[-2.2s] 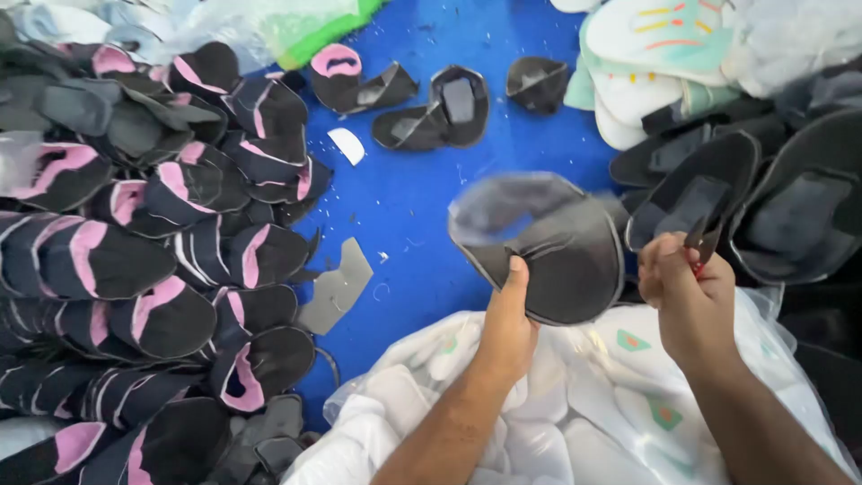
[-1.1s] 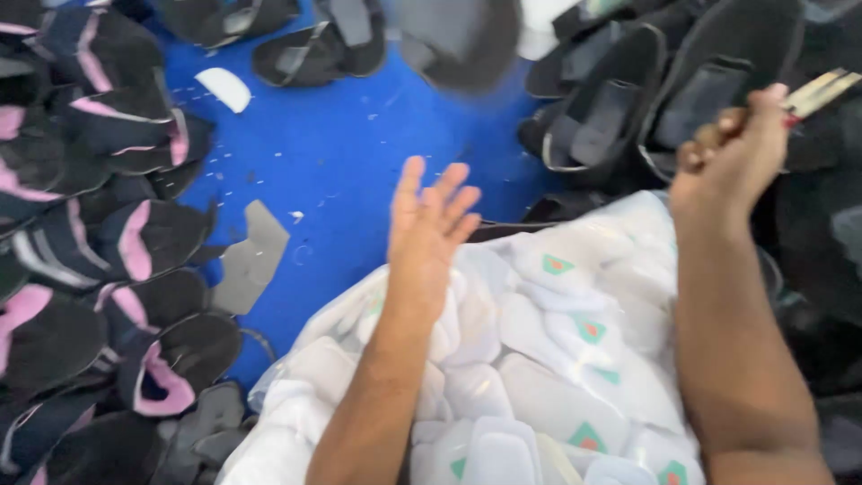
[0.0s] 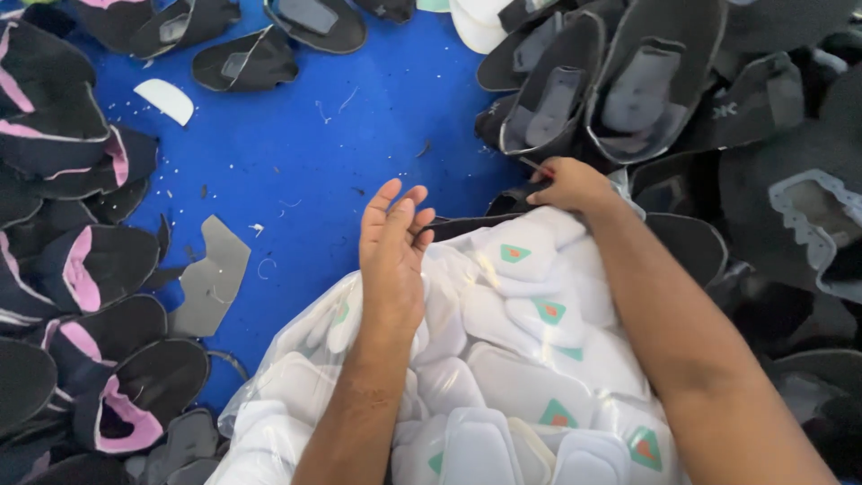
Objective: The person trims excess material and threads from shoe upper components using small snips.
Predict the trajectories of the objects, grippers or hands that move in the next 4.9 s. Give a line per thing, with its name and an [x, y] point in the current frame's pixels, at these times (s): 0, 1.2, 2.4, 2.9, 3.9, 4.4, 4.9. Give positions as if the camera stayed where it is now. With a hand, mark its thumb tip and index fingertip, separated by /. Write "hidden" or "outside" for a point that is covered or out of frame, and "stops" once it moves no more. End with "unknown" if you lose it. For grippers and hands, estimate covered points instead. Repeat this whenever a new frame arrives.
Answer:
red-handled thread snips: [537, 167] hidden hidden [503, 186] [649, 152] [534, 191] [520, 220]
black knit shoe upper with grey eyelets: [552, 92] [527, 86] [291, 179] [335, 182] [474, 206] [432, 211] [453, 231]
black shoe upper with grey tongue: [652, 74] [675, 42] [485, 143] [499, 125] [482, 74] stops
left hand: [404, 205]/[397, 182] [405, 207]/[414, 186] [317, 214]/[325, 173] [371, 261]/[377, 213] [433, 254]/[433, 218] [407, 236]/[413, 232] [427, 256]/[433, 249]
right hand: [532, 202]/[540, 182] [558, 174]/[560, 151] [551, 137]/[539, 134] [481, 202]/[501, 166] [554, 187]/[621, 189] [522, 205]/[555, 173] [507, 242]/[542, 212]

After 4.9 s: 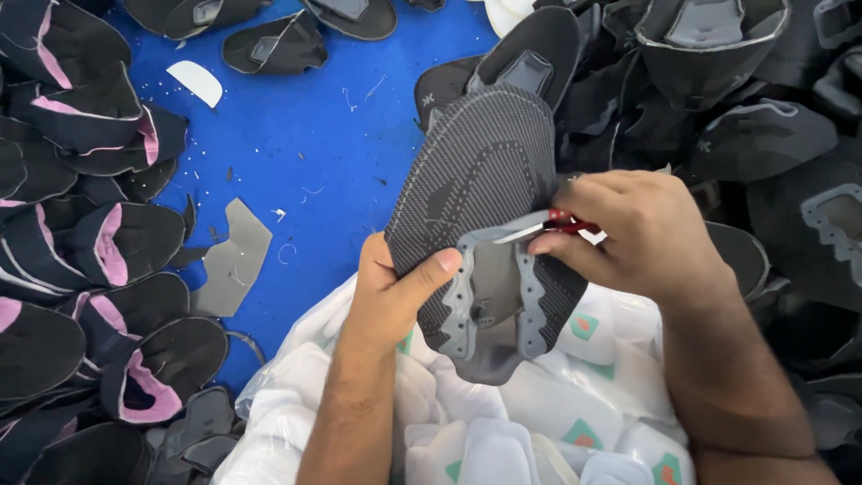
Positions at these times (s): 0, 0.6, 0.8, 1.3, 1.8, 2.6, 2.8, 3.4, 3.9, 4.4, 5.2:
red-handled thread snips: [550, 224] [655, 152] [524, 237] [673, 150] [591, 147] [546, 207] [539, 211] [538, 186] [569, 166] [586, 185] [559, 245]
black knit shoe upper with grey eyelets: [482, 232] [352, 148] [408, 166] [525, 132] [438, 169] [434, 146] [443, 154] [446, 153] [449, 154] [461, 169] [461, 170]
left hand: [450, 254]/[457, 247] [373, 213]/[354, 183] [434, 226]/[405, 188] [447, 271]/[446, 208] [448, 238]/[435, 197] [446, 235]/[438, 209] [454, 238]/[446, 213] [449, 236]/[441, 202] [454, 239]/[440, 199] [400, 237]/[416, 185] [414, 217]/[430, 184]
right hand: [534, 246]/[573, 217] [634, 187]/[623, 165] [510, 239]/[513, 235] [636, 168]/[636, 184] [580, 171]/[585, 150] [525, 225]/[565, 193] [522, 238]/[563, 204] [540, 204]/[573, 192] [542, 190]/[531, 152] [548, 211]/[545, 185] [530, 234]/[526, 228]

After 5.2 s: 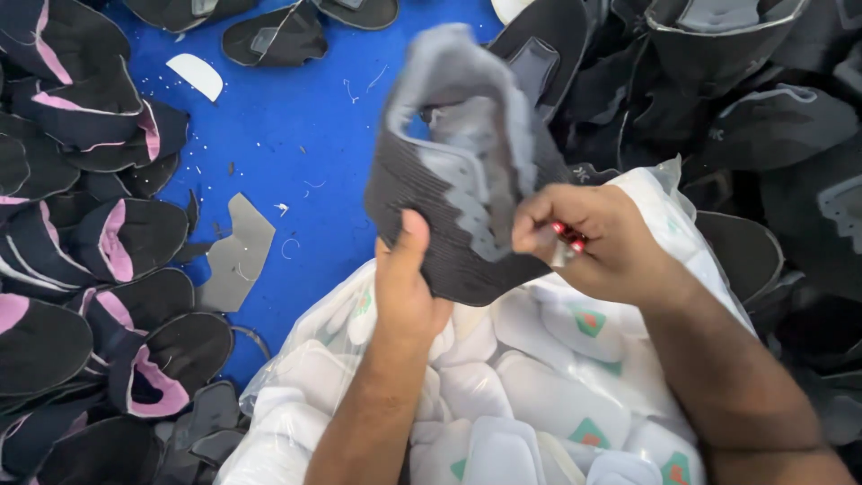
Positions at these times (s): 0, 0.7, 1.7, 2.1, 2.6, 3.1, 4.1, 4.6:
red-handled thread snips: [566, 242] [525, 186] [530, 188] [528, 187] [526, 185] [534, 188] [566, 175] [548, 201]
black knit shoe upper with grey eyelets: [465, 168] [452, 180] [463, 184] [453, 176] [454, 177] [477, 184] [473, 199] [476, 206]
left hand: [418, 216]/[434, 183] [389, 203]/[404, 166] [407, 216]/[417, 180] [393, 217]/[405, 177] [398, 214]/[407, 176] [416, 215]/[434, 186] [395, 213]/[418, 180] [397, 214]/[425, 178]
right hand: [536, 232]/[532, 225] [512, 209]/[545, 185] [531, 208]/[549, 213] [523, 207]/[546, 207] [522, 204]/[540, 202] [525, 208]/[551, 204] [566, 194]/[576, 199] [528, 221]/[568, 195]

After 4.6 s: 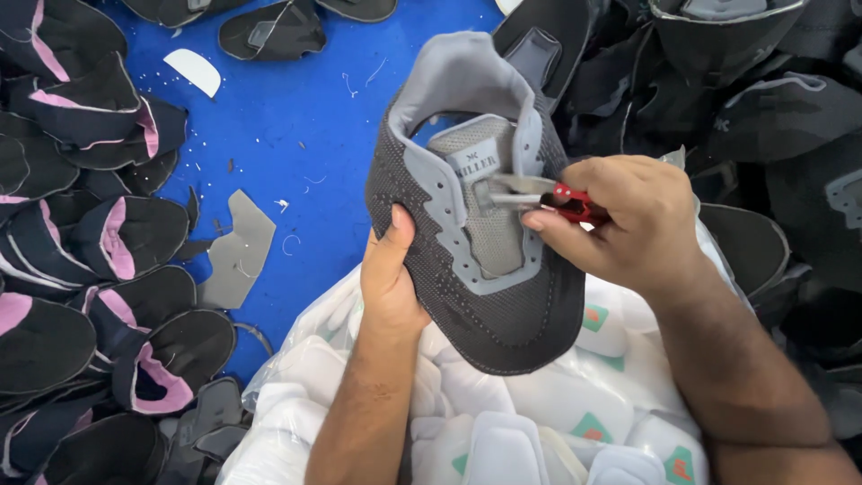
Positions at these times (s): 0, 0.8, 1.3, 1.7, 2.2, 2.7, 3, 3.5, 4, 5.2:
red-handled thread snips: [547, 197] [542, 196] [550, 210] [549, 201] [543, 211] [559, 212] [541, 222] [536, 204] [663, 141] [743, 130]
black knit shoe upper with grey eyelets: [474, 202] [477, 216] [485, 226] [483, 217] [473, 217] [482, 232] [479, 230] [476, 226] [471, 178] [530, 182]
left hand: [393, 212]/[422, 174] [391, 210]/[430, 173] [403, 216]/[445, 191] [424, 223]/[442, 193] [394, 209]/[421, 175] [406, 211]/[432, 179] [409, 211]/[434, 182] [407, 207]/[430, 177] [403, 201]/[395, 163] [550, 308]/[477, 250]
right hand: [527, 218]/[568, 191] [527, 218]/[563, 202] [538, 234]/[576, 218] [537, 227]/[578, 218] [534, 236]/[565, 213] [546, 236]/[577, 214] [531, 249]/[573, 225] [543, 225]/[570, 221] [557, 169]/[614, 182] [641, 135]/[682, 176]

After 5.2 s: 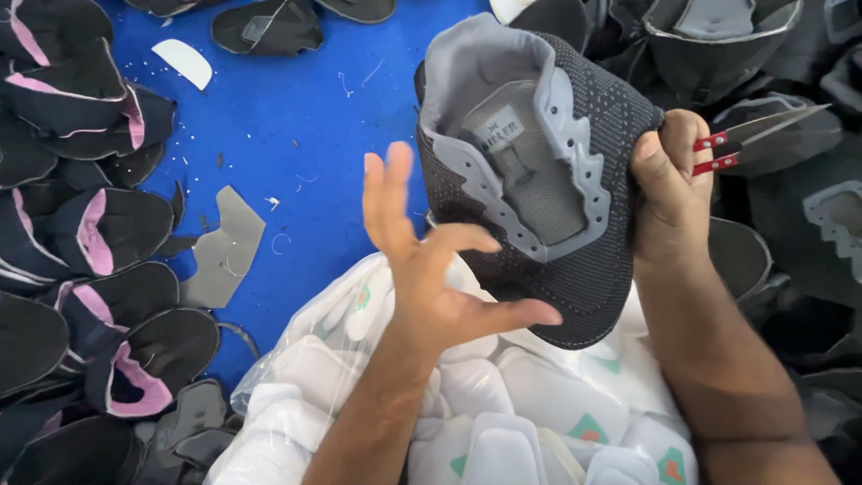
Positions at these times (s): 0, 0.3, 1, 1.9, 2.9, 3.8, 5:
red-handled thread snips: [738, 140] [743, 148] [729, 152] [714, 143] [628, 142] [551, 195] [514, 178]
black knit shoe upper with grey eyelets: [532, 182] [542, 183] [549, 231] [546, 232] [434, 139] [515, 115] [436, 120]
left hand: [556, 303]/[485, 244] [521, 246]/[502, 246] [497, 240]/[471, 187] [441, 208]/[442, 195] [436, 199]/[424, 168] [485, 208]/[477, 177] [445, 192]/[400, 155]
right hand: [644, 140]/[677, 182] [644, 145]/[679, 183] [618, 181]/[673, 198] [617, 171]/[663, 191] [571, 164]/[600, 169] [505, 209]/[515, 199] [504, 201]/[535, 180]

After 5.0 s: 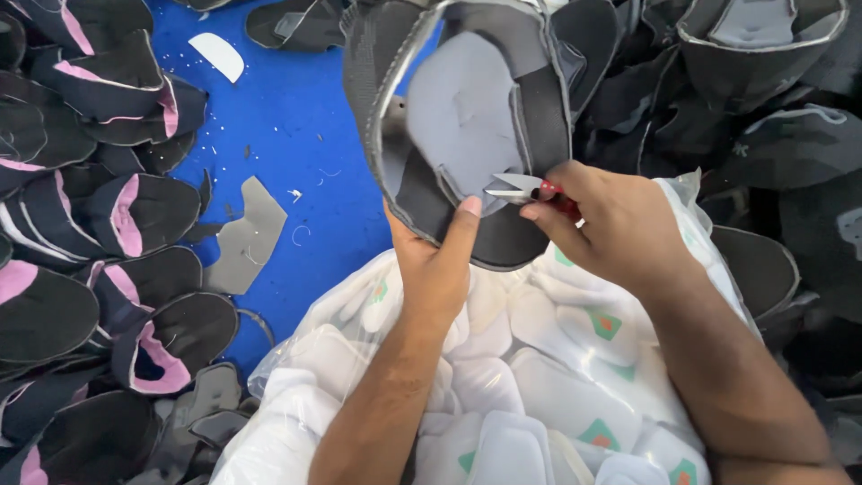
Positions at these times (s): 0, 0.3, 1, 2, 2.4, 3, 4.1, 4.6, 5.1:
red-handled thread snips: [536, 191] [545, 192] [542, 200] [630, 168] [625, 210] [613, 219] [544, 184] [572, 191] hidden
black knit shoe upper with grey eyelets: [461, 132] [462, 133] [492, 132] [560, 164] [527, 161] [547, 189] [480, 167] [514, 161] [527, 173]
left hand: [467, 202]/[424, 165] [484, 211]/[457, 168] [499, 221]/[456, 164] [549, 249]/[509, 159] [503, 212]/[470, 157] [506, 238]/[439, 151] [444, 189]/[443, 167] [475, 209]/[481, 202] [487, 225]/[492, 221]
right hand: [525, 214]/[557, 193] [532, 214]/[564, 196] [529, 227]/[564, 213] [584, 190]/[586, 181] [567, 217]/[571, 215] [568, 226]/[581, 223] [536, 206]/[560, 189] [541, 200]/[540, 190] [524, 222]/[526, 205]

